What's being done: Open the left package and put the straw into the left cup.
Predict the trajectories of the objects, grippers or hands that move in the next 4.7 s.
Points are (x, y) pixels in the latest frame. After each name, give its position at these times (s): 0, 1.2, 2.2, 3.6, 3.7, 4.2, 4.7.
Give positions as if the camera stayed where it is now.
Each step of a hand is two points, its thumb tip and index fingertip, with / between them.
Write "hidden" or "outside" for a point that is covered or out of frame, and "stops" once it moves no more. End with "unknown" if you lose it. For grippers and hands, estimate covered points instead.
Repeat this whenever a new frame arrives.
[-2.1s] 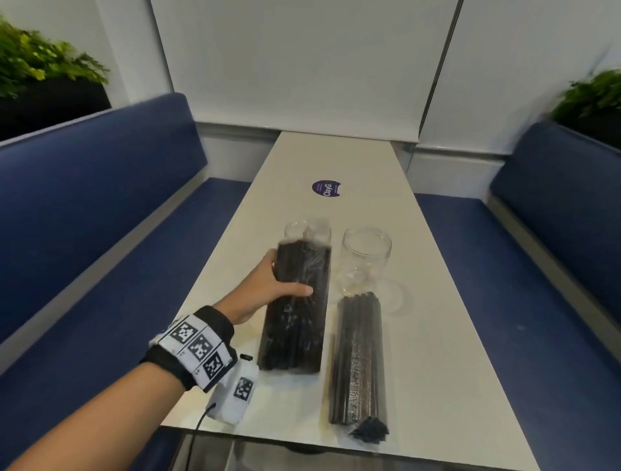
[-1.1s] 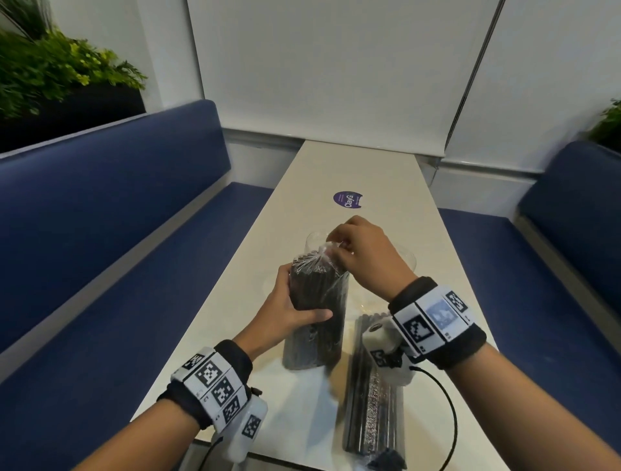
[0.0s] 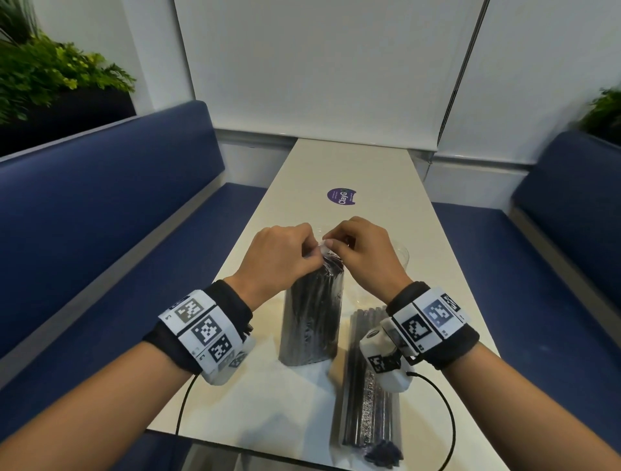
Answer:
bundle of thin black straws: (312, 311) (312, 315) (320, 310) (317, 295) stops
clear plastic bag of the thin straws: (312, 307) (312, 310) (322, 302) (318, 287) (320, 290) (317, 296) (316, 309)
left hand: (325, 246)/(310, 249) (326, 249)/(316, 251) (332, 245)/(307, 194) (325, 284)/(303, 227) (327, 277)/(315, 232) (320, 295)/(294, 243) (328, 319)/(309, 278)
right hand: (328, 240)/(325, 241) (329, 237)/(329, 243) (326, 234)/(333, 234) (318, 304)/(330, 249) (317, 293)/(332, 234) (315, 310)/(330, 246) (316, 316)/(327, 260)

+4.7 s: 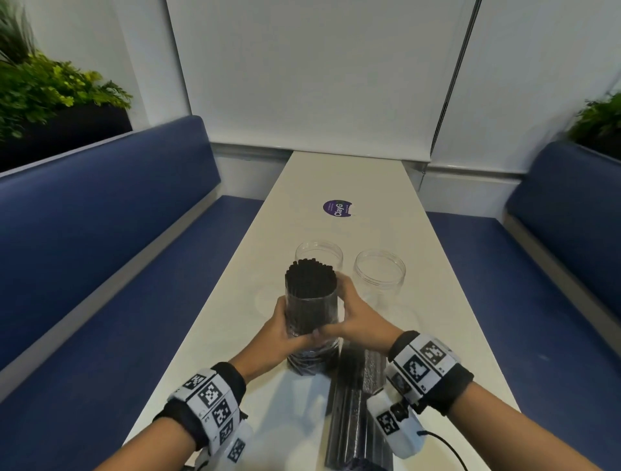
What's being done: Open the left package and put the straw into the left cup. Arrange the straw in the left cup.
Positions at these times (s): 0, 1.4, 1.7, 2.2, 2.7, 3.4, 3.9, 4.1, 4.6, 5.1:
bundle of thin black straws: (311, 313) (319, 208) (321, 207) (320, 251) stops
clear plastic bag of the thin straws: (312, 325) (314, 195) (317, 186) (314, 185) (312, 161) (277, 298) (285, 399) (289, 396) (299, 381) (299, 381)
left hand: (325, 336)/(305, 294) (322, 235)/(318, 209) (329, 220)/(328, 197) (321, 203)/(317, 185) (315, 172)/(312, 160) (270, 251)/(265, 239) (287, 355)/(289, 343) (301, 349)/(300, 325) (319, 272)/(280, 213) (323, 239)/(317, 214)
right hand: (313, 333)/(323, 275) (351, 229)/(339, 206) (333, 220)/(335, 192) (331, 206)/(338, 194) (330, 197)/(340, 184) (296, 302)/(297, 299) (296, 369)/(315, 347) (320, 353)/(328, 344) (358, 293)/(373, 239) (326, 238)/(331, 210)

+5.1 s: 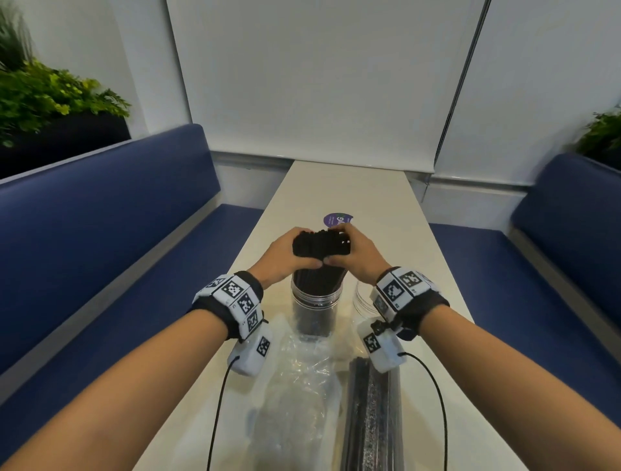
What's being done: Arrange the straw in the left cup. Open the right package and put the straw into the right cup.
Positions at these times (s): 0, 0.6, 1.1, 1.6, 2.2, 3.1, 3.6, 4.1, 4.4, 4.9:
bundle of thick black straws: (373, 418) (373, 418) (373, 418) (373, 418) (373, 418) (414, 462) outside outside outside outside
clear plastic bag of the thick straws: (373, 421) (373, 421) (373, 421) (373, 421) (373, 421) (390, 407) (400, 433) (398, 429) (392, 425) (390, 424)
left hand: (322, 263)/(315, 236) (310, 306)/(295, 243) (326, 283)/(308, 240) (319, 280)/(294, 221) (280, 290)/(272, 259) (369, 332)/(365, 310) (401, 354)/(397, 345) (407, 355)/(402, 344) (399, 348)/(395, 344) (402, 351)/(399, 334)
right hand: (325, 262)/(331, 231) (329, 307)/(349, 251) (304, 268)/(316, 246) (323, 272)/(350, 220) (374, 272)/(378, 271) (380, 385)/(417, 322) (425, 367)/(431, 346) (406, 343)/(402, 335) (413, 332)/(408, 337) (408, 330)/(405, 342)

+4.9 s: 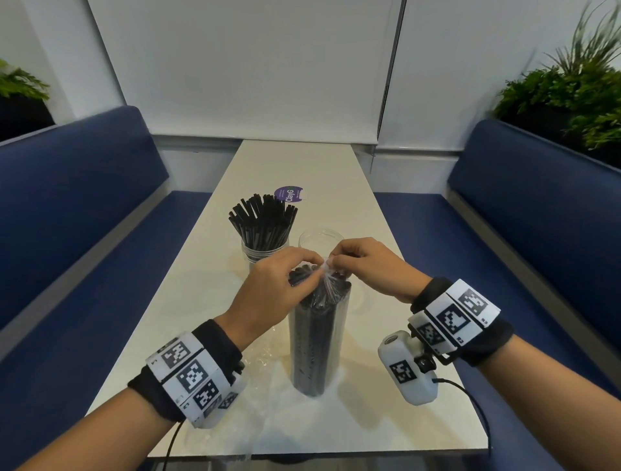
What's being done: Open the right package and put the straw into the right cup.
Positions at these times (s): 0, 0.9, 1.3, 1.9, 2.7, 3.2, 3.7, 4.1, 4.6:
bundle of thick black straws: (317, 333) (320, 334) (309, 328) (312, 333) (306, 316) (313, 315) (314, 314) (310, 314) (309, 313)
clear plastic bag of the thick straws: (317, 328) (320, 329) (309, 322) (312, 326) (307, 307) (314, 306) (314, 307) (310, 306) (309, 311)
left hand: (322, 272)/(321, 261) (326, 271)/(317, 265) (308, 263)/(312, 261) (313, 260)/(313, 254) (300, 214)/(303, 206) (322, 331)/(302, 241) (321, 339)/(310, 279) (317, 310)/(301, 238) (319, 321)/(309, 277)
right hand: (330, 258)/(329, 269) (325, 254)/(328, 261) (322, 256)/(322, 258) (323, 249)/(324, 258) (312, 265)/(309, 252) (309, 269)/(322, 243) (304, 330)/(315, 274) (307, 310)/(317, 257) (307, 332)/(315, 275)

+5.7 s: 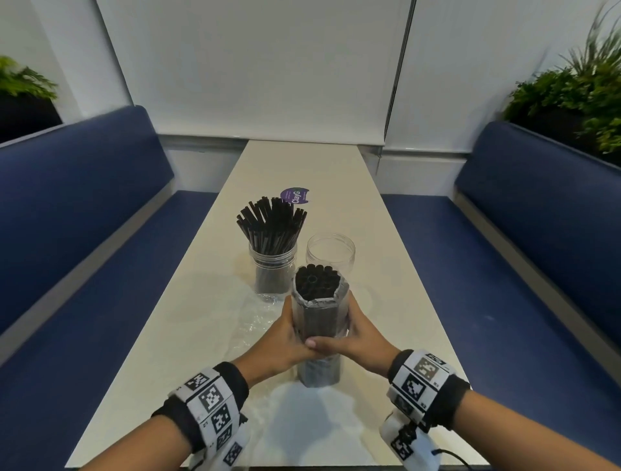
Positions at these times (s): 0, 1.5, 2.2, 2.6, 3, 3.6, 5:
bundle of thick black straws: (319, 324) (314, 264) (312, 262) (335, 252) (359, 198) (344, 208) (334, 221)
clear plastic bag of the thick straws: (319, 328) (314, 256) (312, 264) (337, 262) (357, 198) (345, 198) (336, 212)
left hand: (331, 353)/(317, 289) (330, 325)/(336, 302) (319, 260)/(324, 255) (334, 248)/(351, 268) (343, 247)/(344, 171) (360, 205)/(337, 162) (353, 192)/(340, 165)
right hand: (312, 343)/(321, 289) (301, 310)/(302, 284) (306, 336)/(329, 254) (342, 307)/(353, 249) (363, 194)/(361, 195) (336, 176)/(350, 134) (350, 163)/(361, 174)

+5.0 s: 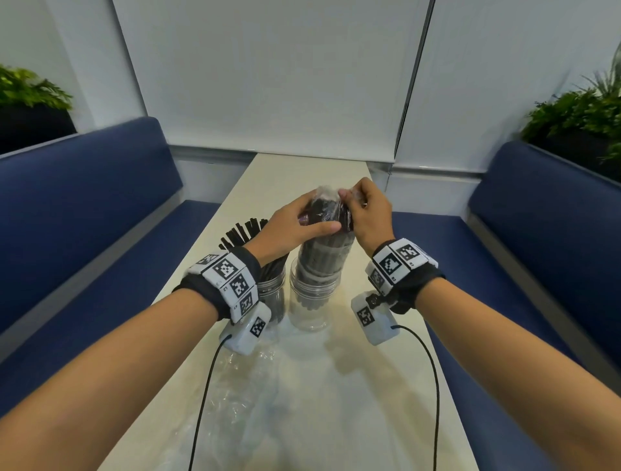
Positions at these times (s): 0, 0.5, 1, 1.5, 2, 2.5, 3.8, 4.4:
bundle of thick black straws: (321, 251) (319, 264) (320, 268) (318, 273) (318, 277) (315, 281) stops
clear plastic bag of the thick straws: (324, 241) (320, 237) (324, 237) (324, 242) (321, 240) (323, 238) (323, 209) (322, 206)
left hand: (341, 222)/(331, 190) (310, 200)/(308, 202) (326, 217)/(319, 205) (311, 211)/(305, 219) (318, 219)/(302, 235) (323, 208)/(325, 211) (314, 206)/(313, 211) (320, 215)/(318, 220)
right hand: (341, 188)/(352, 201) (319, 201)/(328, 187) (329, 208)/(329, 207) (330, 223)/(332, 217) (325, 217)/(329, 200) (317, 223)/(320, 217) (315, 209)/(329, 184) (322, 212)/(322, 207)

